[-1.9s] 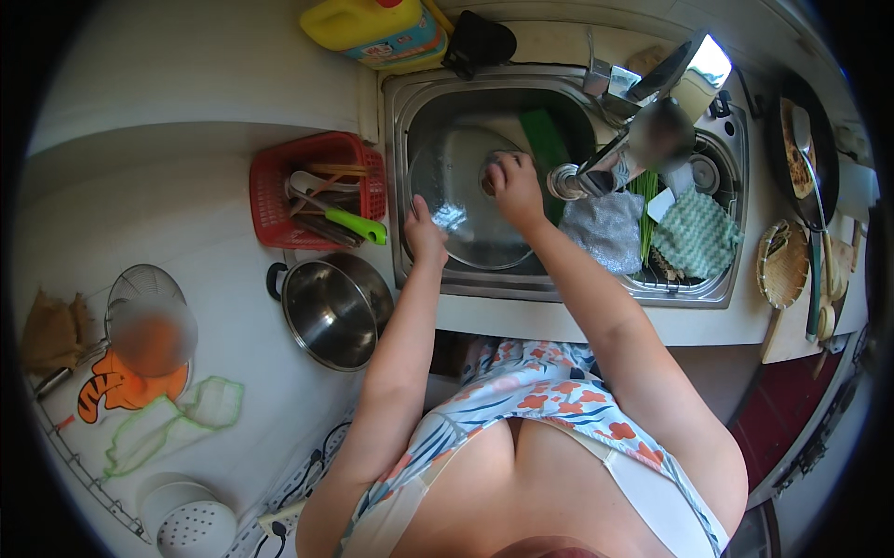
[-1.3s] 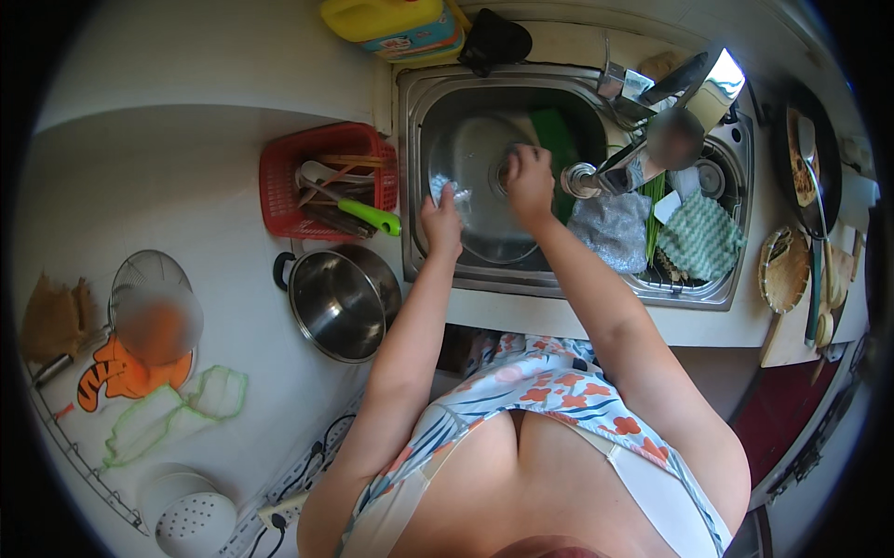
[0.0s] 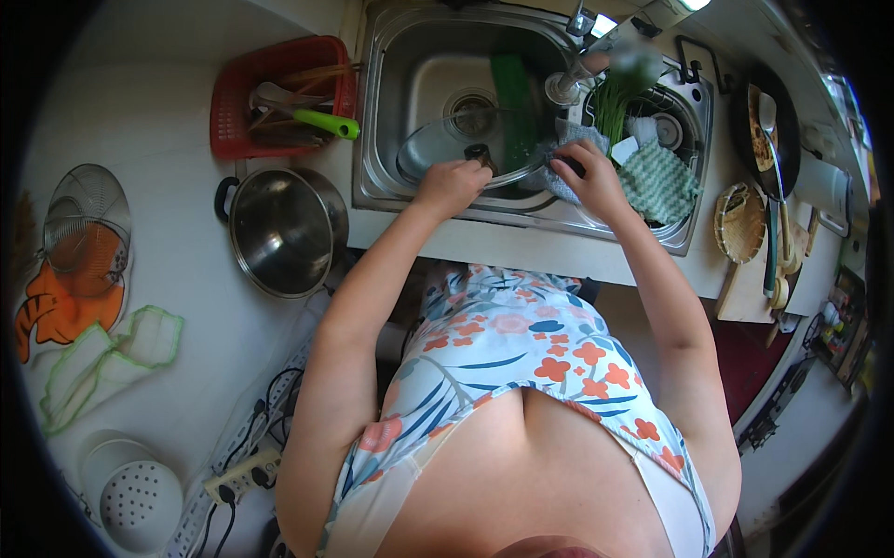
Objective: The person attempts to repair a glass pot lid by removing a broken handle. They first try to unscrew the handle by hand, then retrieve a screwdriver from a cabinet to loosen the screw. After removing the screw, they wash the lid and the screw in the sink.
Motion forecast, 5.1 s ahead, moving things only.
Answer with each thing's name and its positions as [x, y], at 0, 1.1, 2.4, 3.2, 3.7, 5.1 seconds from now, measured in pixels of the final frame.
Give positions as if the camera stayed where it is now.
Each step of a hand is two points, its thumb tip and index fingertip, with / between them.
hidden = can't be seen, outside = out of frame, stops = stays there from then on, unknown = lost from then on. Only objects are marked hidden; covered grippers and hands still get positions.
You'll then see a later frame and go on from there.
glass pot lid with knob: [472, 151] [459, 147] [455, 130] [464, 124] [466, 125] [469, 131]
small dark scouring pad: [568, 166] [498, 190] [484, 175] [486, 170] [524, 176] [500, 171]
left hand: [479, 186]/[476, 180] [480, 205]/[476, 192] [456, 185]/[456, 172] [457, 176]/[449, 162] [468, 173]/[465, 166] [468, 169]/[462, 166]
right hand: [555, 164]/[558, 155] [496, 201]/[491, 189] [484, 186]/[477, 175] [486, 183]/[481, 173] [519, 185]/[515, 176] [490, 184]/[487, 175]

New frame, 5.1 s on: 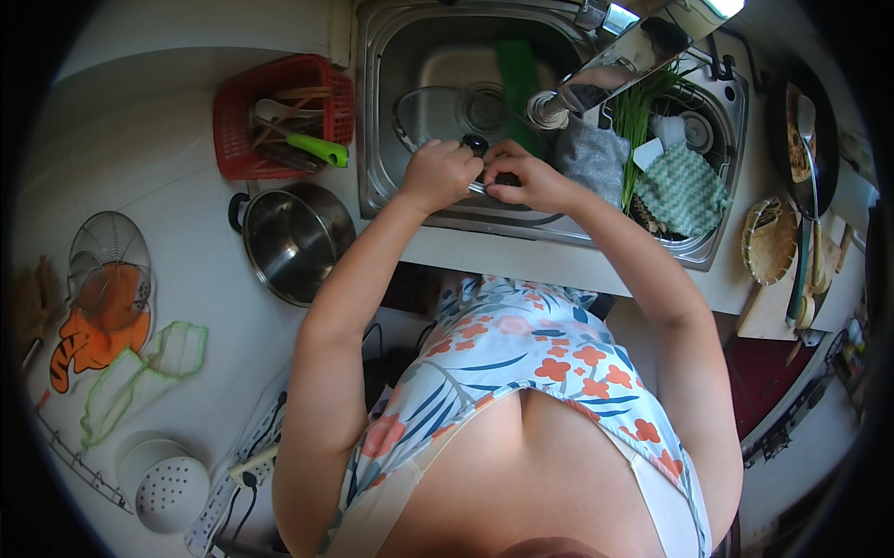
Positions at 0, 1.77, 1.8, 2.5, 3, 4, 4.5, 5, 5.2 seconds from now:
small dark scouring pad: [506, 180] [532, 183] [536, 183] [489, 180] [515, 194] hidden hidden [537, 186] [555, 184]
left hand: [473, 177]/[466, 174] [481, 165]/[463, 154] [478, 161]/[457, 148] [458, 181]/[450, 170] [458, 182]/[451, 171] [460, 181]/[454, 169] [467, 179]/[462, 165] [477, 166]/[450, 142] [472, 169]/[441, 145]
right hand: [494, 195]/[492, 184] [525, 197]/[521, 182] [531, 197]/[527, 181] [487, 198]/[481, 187] [512, 201]/[514, 191] [513, 203]/[511, 193] [477, 185]/[477, 174] [534, 187]/[531, 180] [556, 182]/[554, 173]

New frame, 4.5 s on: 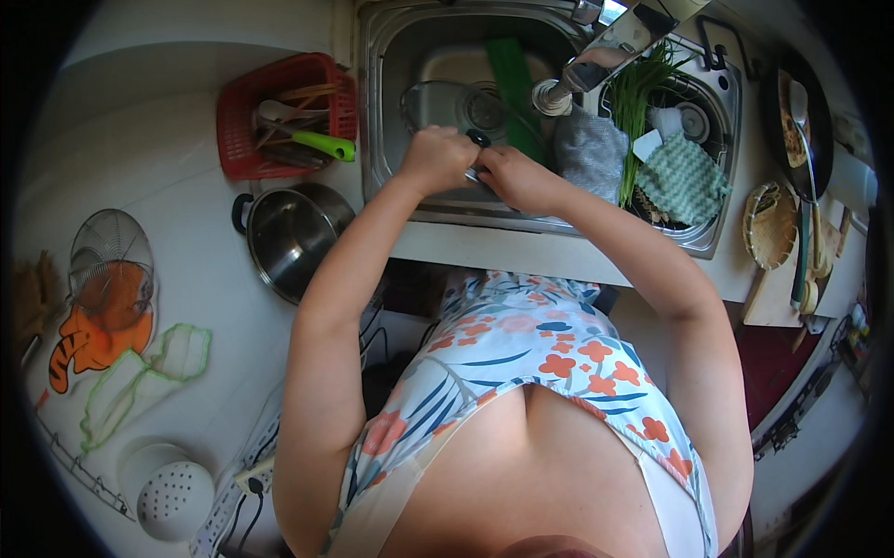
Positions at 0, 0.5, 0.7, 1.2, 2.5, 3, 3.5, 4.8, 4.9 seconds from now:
glass pot lid with knob: [475, 134] [481, 132] [479, 136] [479, 141] [478, 134] [476, 133] [472, 132] [483, 152] [481, 154]
small dark scouring pad: hidden [542, 181] [559, 177] [545, 176] [533, 176] [555, 160] [532, 163] [553, 165] [531, 161]
left hand: [472, 176]/[467, 162] [482, 162]/[456, 138] [477, 165]/[446, 142] [485, 179]/[468, 162] [486, 179]/[470, 157] [489, 161]/[462, 139] [475, 163]/[461, 144] [485, 169]/[452, 143] [491, 172]/[463, 142]
right hand: [483, 181]/[482, 170] [539, 181]/[536, 174] [561, 175]/[559, 166] [541, 190]/[534, 167] [524, 184]/[519, 175] [543, 174]/[542, 155] [521, 175]/[522, 157] [541, 174]/[541, 169] [516, 173]/[517, 167]

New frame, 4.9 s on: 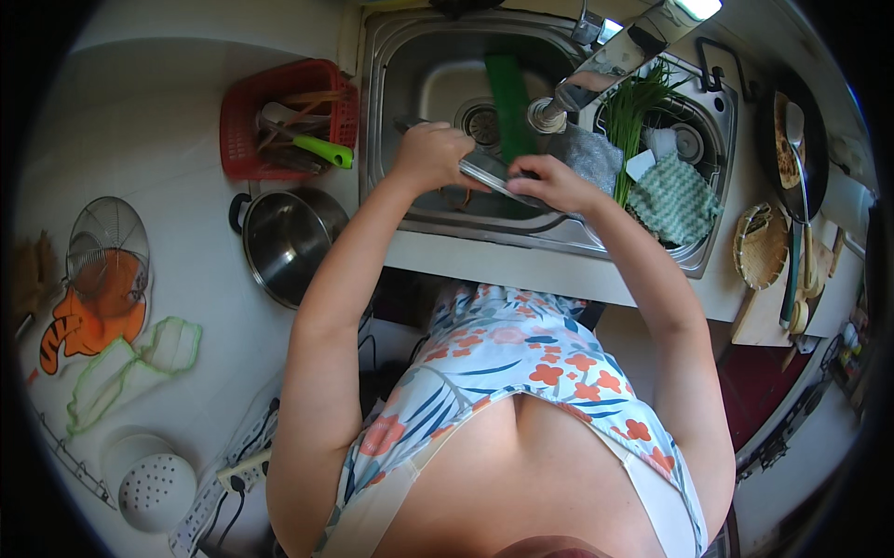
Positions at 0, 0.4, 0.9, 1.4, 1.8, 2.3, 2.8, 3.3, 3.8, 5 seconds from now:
glass pot lid with knob: [475, 167] [473, 160] [473, 154] [481, 153] [482, 144] [468, 142] [472, 142] [459, 139] [460, 143] [466, 144]
small dark scouring pad: [524, 177] [506, 168] [486, 156] hidden hidden hidden hidden hidden hidden hidden
left hand: [484, 186]/[458, 155] [486, 180]/[465, 147] [483, 176]/[465, 148] [499, 176]/[482, 147] [478, 128]/[450, 122] [444, 101]/[441, 114] [452, 96]/[451, 108] [446, 104]/[447, 117] [457, 110]/[453, 125] [452, 114]/[446, 125]
right hand: [508, 188]/[509, 182] [496, 174]/[499, 171] [478, 167]/[486, 161] [528, 172]/[532, 176] [525, 168]/[530, 176] [482, 149]/[493, 166] [498, 151]/[506, 171] [469, 142]/[480, 162] [460, 123]/[472, 145] [505, 159]/[507, 181]

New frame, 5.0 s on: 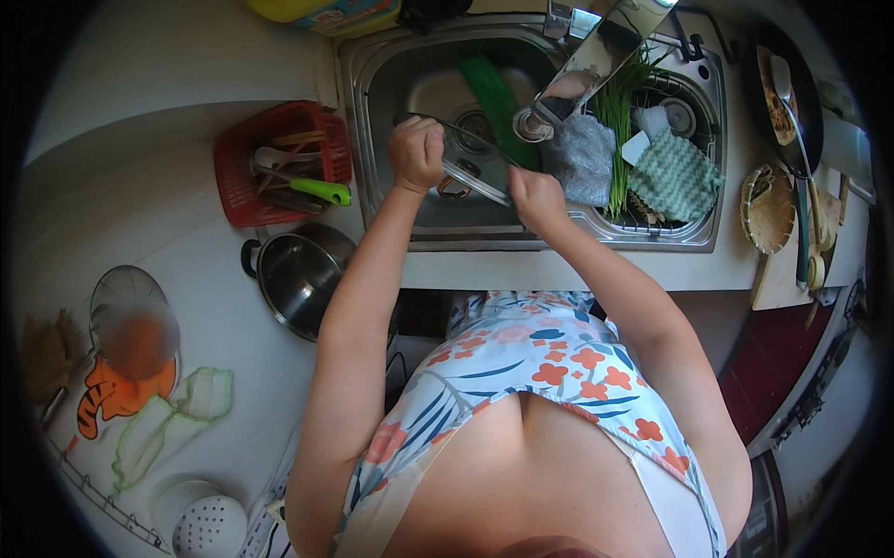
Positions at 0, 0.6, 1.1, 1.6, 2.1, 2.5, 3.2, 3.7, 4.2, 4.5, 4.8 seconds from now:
glass pot lid with knob: [460, 159] [459, 158] [458, 164] [465, 161] [459, 161] [464, 156] [467, 168] [460, 165] [460, 164] [464, 174] [471, 174]
left hand: [440, 133]/[437, 143] [447, 136]/[445, 146] [448, 147]/[445, 155] [454, 147]/[452, 159] [442, 146]/[443, 158] [453, 141]/[451, 152] [411, 132]/[414, 146] [475, 160]/[468, 170] [462, 168]/[454, 178] [443, 167]/[440, 177] [394, 149]/[402, 166]
right hand: [501, 167]/[506, 188] [460, 155]/[470, 161] [497, 168]/[507, 188] [504, 174]/[517, 186] [456, 156]/[474, 174] [476, 154]/[493, 172] [517, 170]/[530, 188] [505, 175]/[511, 195] [463, 169]/[471, 188] [507, 179]/[519, 195] [518, 168]/[534, 186]

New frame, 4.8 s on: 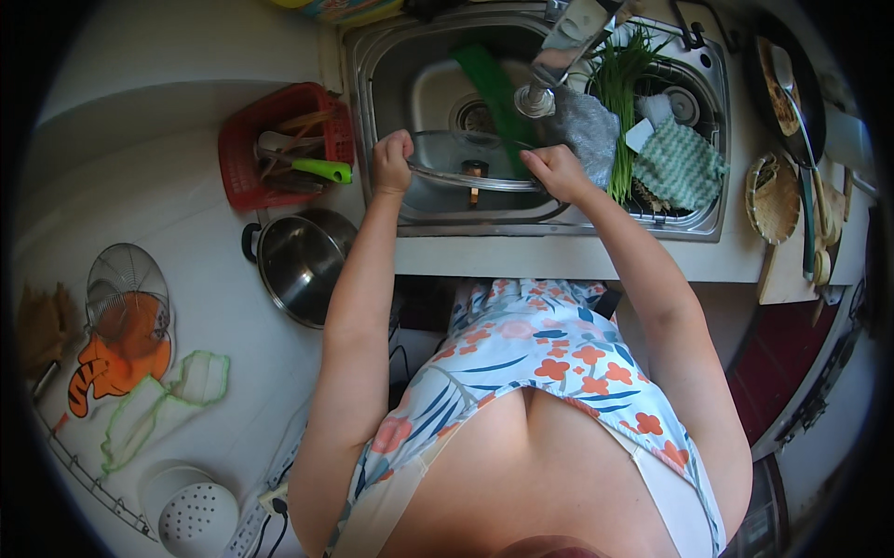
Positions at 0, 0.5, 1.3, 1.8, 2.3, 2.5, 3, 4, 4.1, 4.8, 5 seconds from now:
glass pot lid with knob: [474, 160] [460, 152] [461, 140] [461, 159] [443, 143] [452, 136] [475, 138] [479, 116] [478, 116] [475, 133] [457, 128]
small dark scouring pad: hidden hidden hidden hidden [527, 170] [560, 157] hidden hidden hidden hidden hidden
left hand: [397, 135]/[405, 152] [455, 136]/[454, 151] [410, 103]/[419, 125] [422, 159]/[406, 148] [408, 198]/[389, 159] [409, 201]/[394, 163] [427, 196]/[415, 158] [427, 176]/[420, 141] [427, 174]/[421, 140] [406, 170]/[406, 147] [396, 173]/[391, 143]
right hand: [521, 155]/[537, 173] [505, 166]/[514, 183] [463, 131]/[479, 149] [487, 183]/[501, 197] [526, 152]/[529, 162] [555, 140]/[559, 141] [538, 16]/outside [575, 86]/[571, 75] [574, 86]/[569, 75] [567, 114]/[568, 111] [556, 116]/[555, 108]

